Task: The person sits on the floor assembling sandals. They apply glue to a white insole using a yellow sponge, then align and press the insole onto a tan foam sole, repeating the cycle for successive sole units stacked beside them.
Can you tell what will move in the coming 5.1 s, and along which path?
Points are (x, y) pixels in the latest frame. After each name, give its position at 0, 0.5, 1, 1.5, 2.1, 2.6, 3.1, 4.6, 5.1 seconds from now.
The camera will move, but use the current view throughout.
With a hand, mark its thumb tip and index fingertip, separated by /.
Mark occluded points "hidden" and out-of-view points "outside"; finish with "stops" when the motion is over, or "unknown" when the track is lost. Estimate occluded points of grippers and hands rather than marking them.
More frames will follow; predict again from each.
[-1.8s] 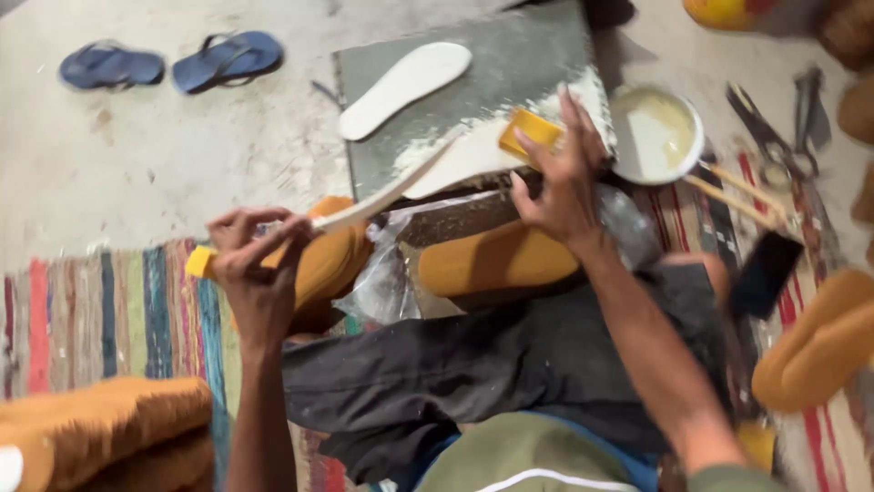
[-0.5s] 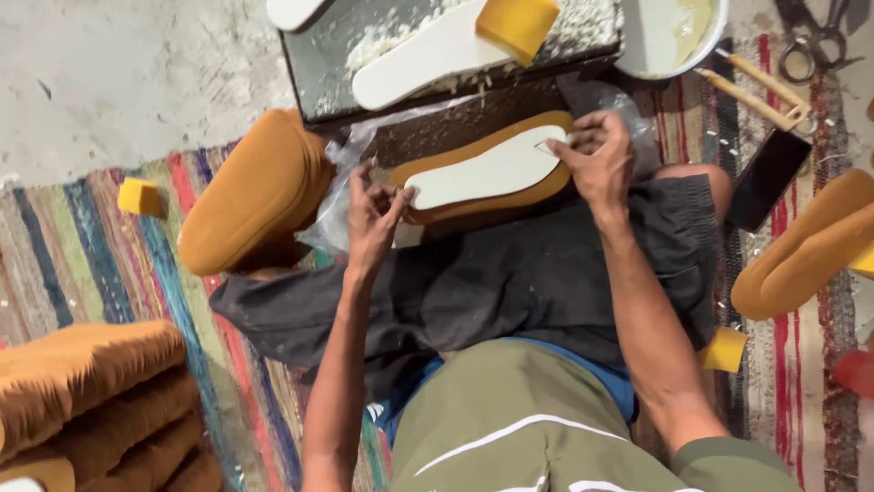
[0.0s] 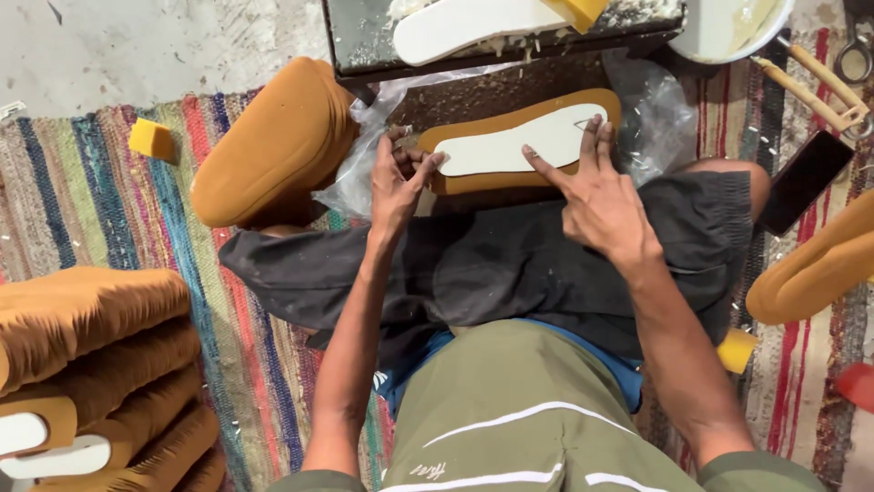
yellow glue sponge: (576, 11) (576, 11) (576, 11) (576, 11) (576, 11) (576, 11) (576, 11) outside outside
white insole: (519, 146) (523, 143) (555, 154) (555, 154) (555, 154) (555, 154) (555, 154) hidden hidden
white insole: (478, 23) (478, 23) (478, 23) (478, 23) (478, 23) (478, 23) (478, 23) outside outside
tan foam sole: (266, 139) (266, 139) (266, 139) (270, 127) (469, 177) (699, 311) (521, 215) (524, 148) (524, 148)
left hand: (440, 156)/(410, 130) (440, 157)/(413, 116) (288, 223)/(269, 215) (211, 174)/(189, 181) (546, 214)/(558, 177) (628, 317)/(660, 285) (425, 224)/(414, 204) (419, 73)/(418, 47) (412, 64)/(422, 49)
right hand: (578, 196)/(525, 143) (574, 204)/(526, 144) (679, 157)/(710, 144) (679, 145)/(744, 114) (370, 309)/(361, 291) (454, 322)/(439, 317) (606, 184)/(607, 170) outside outside

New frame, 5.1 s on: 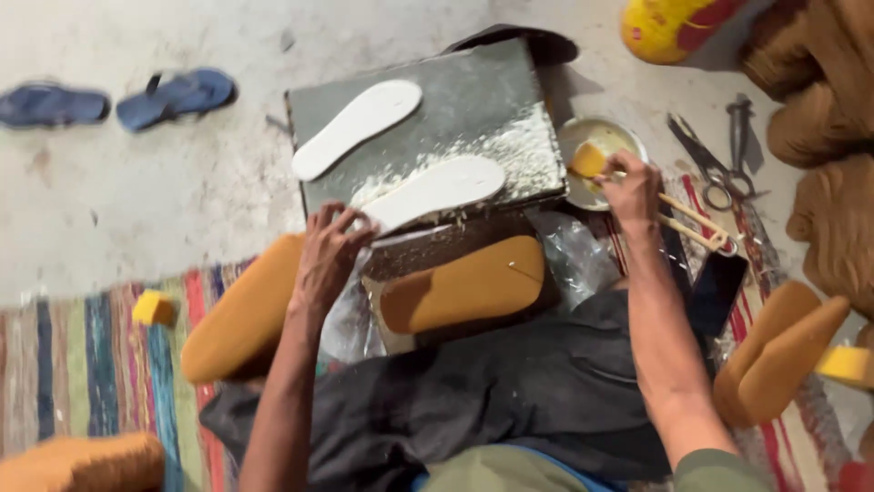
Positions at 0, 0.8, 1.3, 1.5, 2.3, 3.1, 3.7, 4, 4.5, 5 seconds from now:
yellow glue sponge: (589, 161) (474, 164) (505, 151) (426, 195) (462, 198) (547, 113) (453, 186) stops
white insole: (434, 190) (426, 193) (436, 193) (417, 212) (433, 193) (430, 194) (384, 280) (423, 335) (463, 292) (464, 291)
left hand: (370, 239)/(377, 229) (375, 231)/(385, 225) (382, 245)/(381, 238) (458, 158)/(467, 124) (380, 236)/(377, 226) (360, 225)/(357, 234) (288, 355)/(279, 337) (339, 363)/(332, 353) (391, 312)/(368, 291) (400, 307)/(380, 296)
right hand: (592, 168)/(598, 163) (476, 187)/(455, 169) (508, 177)/(499, 151) (435, 217)/(435, 189) (473, 218)/(449, 204) (556, 126)/(557, 102) (455, 242)/(459, 200) (493, 313)/(495, 293) (523, 267)/(540, 248) (520, 298)/(490, 271)

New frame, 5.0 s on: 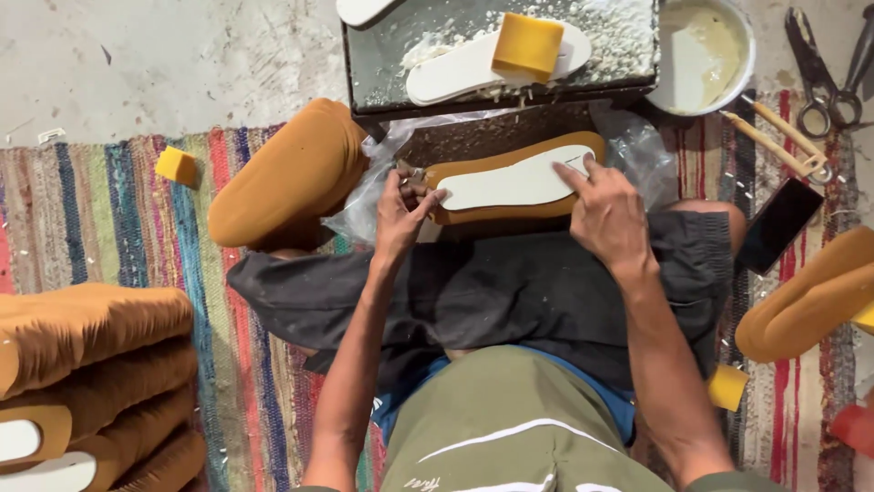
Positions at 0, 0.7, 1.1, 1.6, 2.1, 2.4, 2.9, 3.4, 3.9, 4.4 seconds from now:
tan foam sole: (284, 171) (284, 171) (284, 171) (295, 167) (288, 171) (301, 220) (511, 271) (564, 184) (571, 175) (540, 170)
left hand: (440, 192)/(418, 176) (446, 199)/(430, 157) (244, 192)/(230, 189) (230, 207)/(213, 212) (223, 210)/(205, 216) (240, 207)/(241, 187) (405, 245)/(395, 225) (438, 198)/(428, 180) (440, 190)/(430, 172) (431, 180)/(418, 179)
right hand: (584, 197)/(555, 160) (560, 230)/(523, 177) (699, 203)/(697, 187) (673, 192)/(678, 184) (667, 188)/(674, 180) (615, 216)/(625, 215) (556, 254)/(559, 232) (603, 162)/(610, 152) (606, 139)/(621, 130) (582, 141)/(602, 128)

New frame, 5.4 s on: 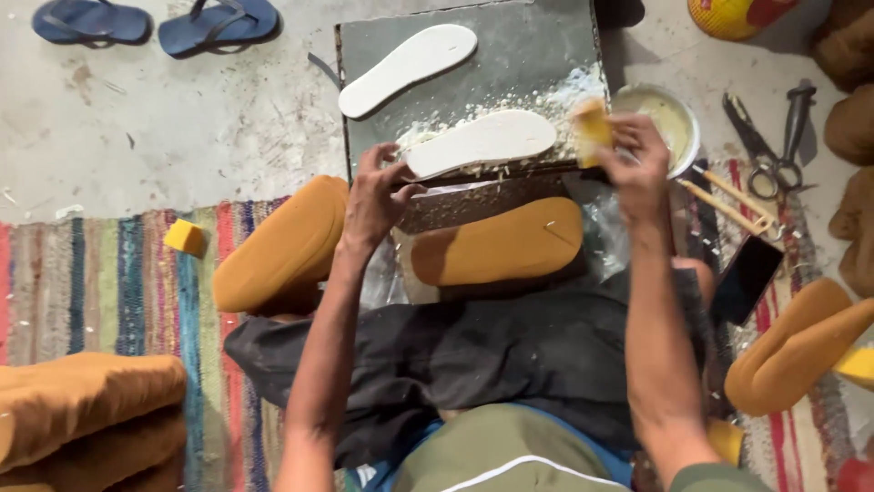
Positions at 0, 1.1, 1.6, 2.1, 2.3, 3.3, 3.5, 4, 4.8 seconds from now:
yellow glue sponge: (591, 130) (556, 105) (591, 114) (426, 212) (490, 158) (527, 123) (521, 132) stops
white insole: (481, 142) (469, 137) (492, 144) (499, 151) (482, 138) (407, 175) (418, 205) (451, 291) (488, 251)
left hand: (421, 190)/(412, 176) (393, 181)/(413, 170) (428, 162)/(440, 166) (509, 111)/(540, 93) (412, 183)/(423, 156) (324, 188)/(319, 174) (330, 247)/(325, 225) (369, 314)/(365, 301) (422, 262)/(396, 243)
right hand: (595, 149)/(610, 123) (557, 128)/(550, 107) (575, 136)/(568, 111) (417, 235)/(406, 218) (481, 192)/(466, 165) (518, 158)/(528, 118) (536, 192)/(548, 154) (525, 280)/(527, 258) (542, 233)/(567, 216)

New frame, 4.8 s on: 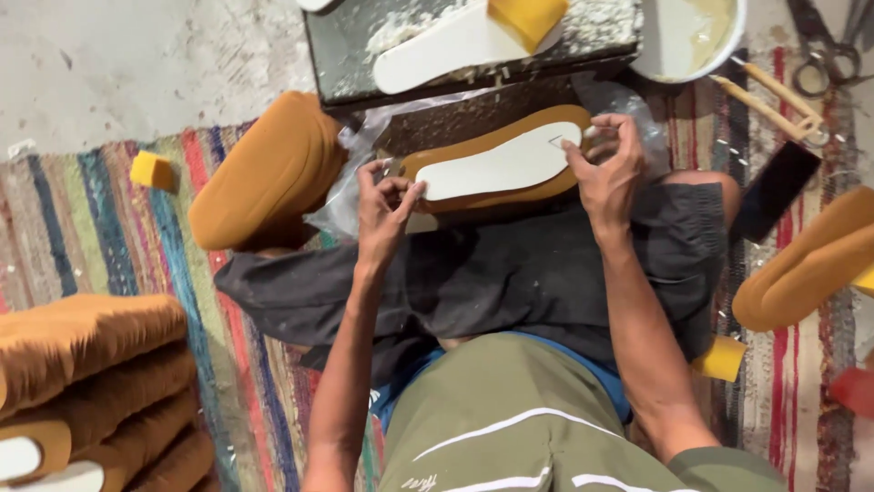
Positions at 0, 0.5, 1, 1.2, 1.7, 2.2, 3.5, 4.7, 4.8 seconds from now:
yellow glue sponge: (527, 19) (527, 19) (527, 19) (527, 19) (527, 19) (527, 19) (527, 19) outside outside
white insole: (497, 165) (508, 160) (511, 161) (510, 159) (518, 155) (518, 155) hidden hidden hidden
white insole: (455, 48) (455, 48) (455, 48) (455, 48) (455, 48) (455, 48) (455, 48) (497, 17) (487, 13)
tan foam sole: (262, 169) (262, 169) (262, 169) (262, 169) (262, 169) (287, 162) (518, 158) (524, 155) (524, 155)
left hand: (420, 186)/(389, 164) (426, 177)/(396, 162) (435, 183)/(407, 163) (436, 188)/(452, 138) (174, 201)/(158, 206) (232, 206)/(223, 212) (425, 175)/(413, 166) (409, 87)/(419, 77) (403, 85)/(410, 70)
right hand: (562, 145)/(594, 123) (550, 214)/(504, 161) (553, 220)/(507, 161) (569, 189)/(550, 153) (750, 201)/(776, 191) (699, 194)/(715, 198) (574, 130)/(590, 115) (725, 3)/outside (701, 17)/(715, 7)

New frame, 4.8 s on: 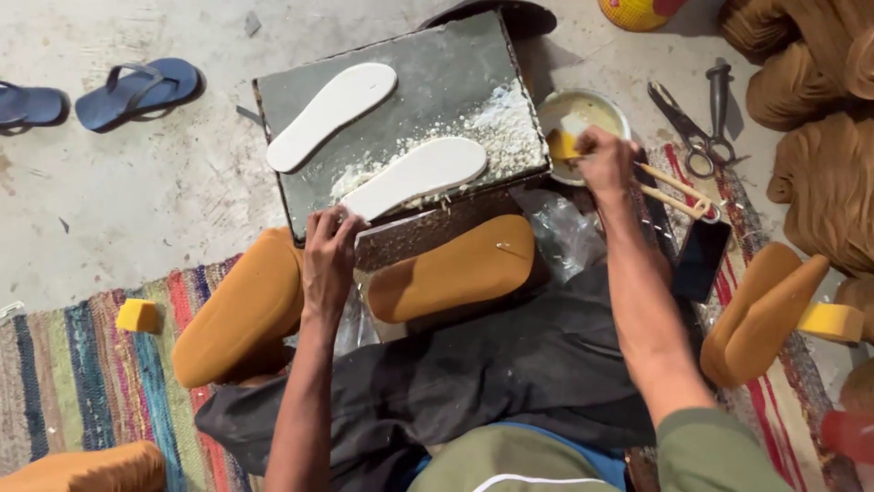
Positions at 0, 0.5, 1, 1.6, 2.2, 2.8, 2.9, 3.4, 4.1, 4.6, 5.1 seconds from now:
yellow glue sponge: (563, 145) (387, 175) (414, 154) (369, 259) (504, 164) (498, 156) stops
white insole: (414, 175) (420, 164) (406, 179) (438, 172) (421, 171) (413, 273) (404, 282) (463, 269) (451, 272) (451, 272) (442, 269)
left hand: (356, 232)/(360, 221) (353, 227)/(362, 214) (363, 239)/(370, 226) (430, 144)/(460, 117) (357, 215)/(357, 212) (304, 296)/(296, 281) (306, 320)/(298, 303) (389, 304)/(348, 266) (385, 293)/(356, 274) (387, 296)/(359, 279) (375, 306)/(378, 258)
right hand: (577, 153)/(584, 147) (403, 199)/(378, 180) (436, 170)/(414, 157) (382, 275)/(368, 258) (511, 182)/(496, 167) (495, 208)/(489, 198) (516, 230)/(493, 229) (531, 243)/(549, 230) (504, 255)/(504, 248) (504, 306)/(454, 271) (483, 264)/(486, 248)

